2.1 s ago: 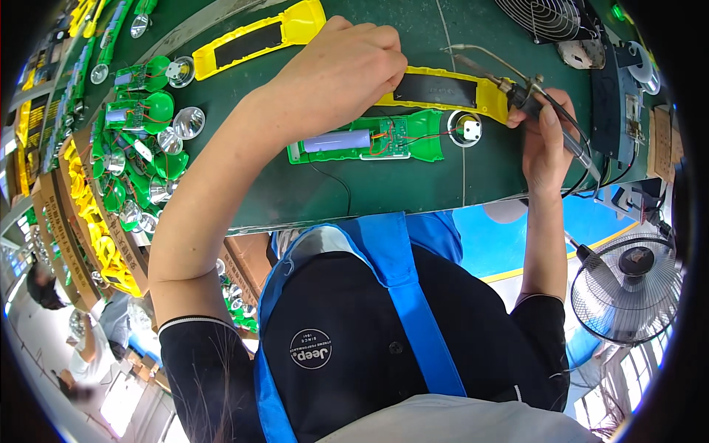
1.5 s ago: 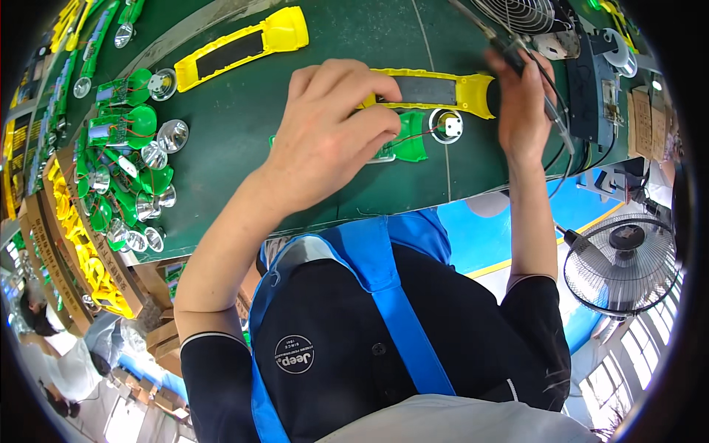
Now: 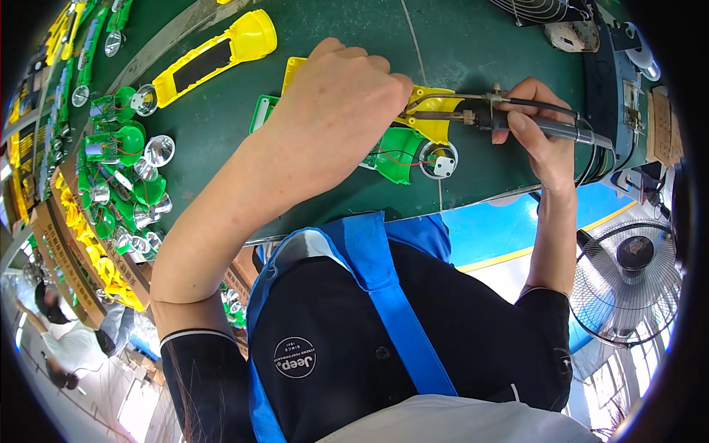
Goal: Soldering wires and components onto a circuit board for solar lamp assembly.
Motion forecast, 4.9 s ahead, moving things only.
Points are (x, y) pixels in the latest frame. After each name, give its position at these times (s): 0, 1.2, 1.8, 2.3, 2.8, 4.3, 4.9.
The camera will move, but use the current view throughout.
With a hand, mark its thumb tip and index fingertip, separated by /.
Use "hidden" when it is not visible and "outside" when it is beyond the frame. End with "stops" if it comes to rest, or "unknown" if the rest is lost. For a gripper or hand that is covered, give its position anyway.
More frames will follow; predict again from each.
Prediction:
soldering iron with solder feed tube: (498, 120) (486, 108) (509, 114) (490, 135) (472, 147) (468, 156) (528, 117)
yellow lamp cover with solar panel: (382, 97) (400, 84) (372, 89) stops
left hand: (382, 102)/(378, 102) (395, 90)/(392, 89) (272, 164)/(267, 154) (338, 157)/(348, 151) (337, 150)/(339, 148) unknown
right hand: (508, 112)/(504, 108) (484, 118)/(494, 93) (535, 141)/(523, 110) (520, 136)/(503, 123) (489, 133)/(482, 130) (486, 148)/(482, 136) (559, 144)/(536, 103)

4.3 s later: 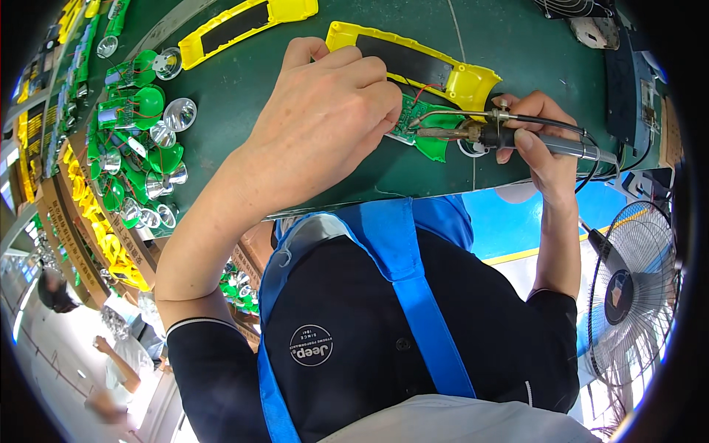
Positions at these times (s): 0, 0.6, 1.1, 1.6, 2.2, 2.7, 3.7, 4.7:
soldering iron with solder feed tube: (501, 137) (558, 102) outside (521, 42) (409, 52) (420, 9) (528, 121) (505, 145)
yellow lamp cover with solar panel: (410, 63) (410, 63) (392, 106) outside outside hidden hidden hidden
green lamp housing with circuit board, battery and reflector: (393, 120) (393, 120) (382, 137) outside outside hidden hidden hidden
yellow lamp cover with solar panel: (244, 24) (244, 24) (244, 24) (402, 52) (383, 48) (360, 23) (367, 25) (367, 25)
green lamp housing with circuit board, battery and reflector: hidden hidden hidden outside outside (243, 132) (399, 90) (387, 93)
right hand: (519, 129)/(513, 120) (587, 128)/(564, 91) (384, 16)/outside (499, 75)/(512, 39) (410, 96)/(414, 59) (419, 36)/outside (552, 131)/(535, 116) (510, 150)/(518, 136)

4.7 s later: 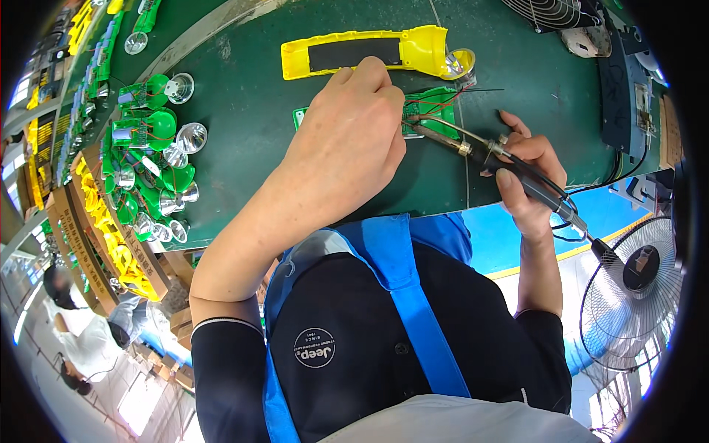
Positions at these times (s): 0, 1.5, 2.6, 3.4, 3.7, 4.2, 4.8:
soldering iron with solder feed tube: (496, 163) (535, 86) (483, 89) (483, 84) (477, 88) (481, 90) (496, 80)
yellow lamp cover with solar panel: (363, 54) (363, 54) (414, 82) (419, 78) stops
green lamp housing with circuit board, battery and reflector: (382, 119) (355, 154) (346, 142) stops
left hand: (386, 124)/(384, 119) (428, 127)/(427, 115) (363, 101)/(362, 94) (360, 71)/(353, 68) (359, 67)/(353, 66) (356, 69)/(355, 65) (352, 68)/(353, 64)
right hand: (501, 168)/(510, 153) (534, 123)/(551, 90) (484, 119)/(494, 81) (487, 71)/(485, 72) (479, 75)/(479, 74) (488, 80)/(486, 77) (521, 86)/(507, 74)

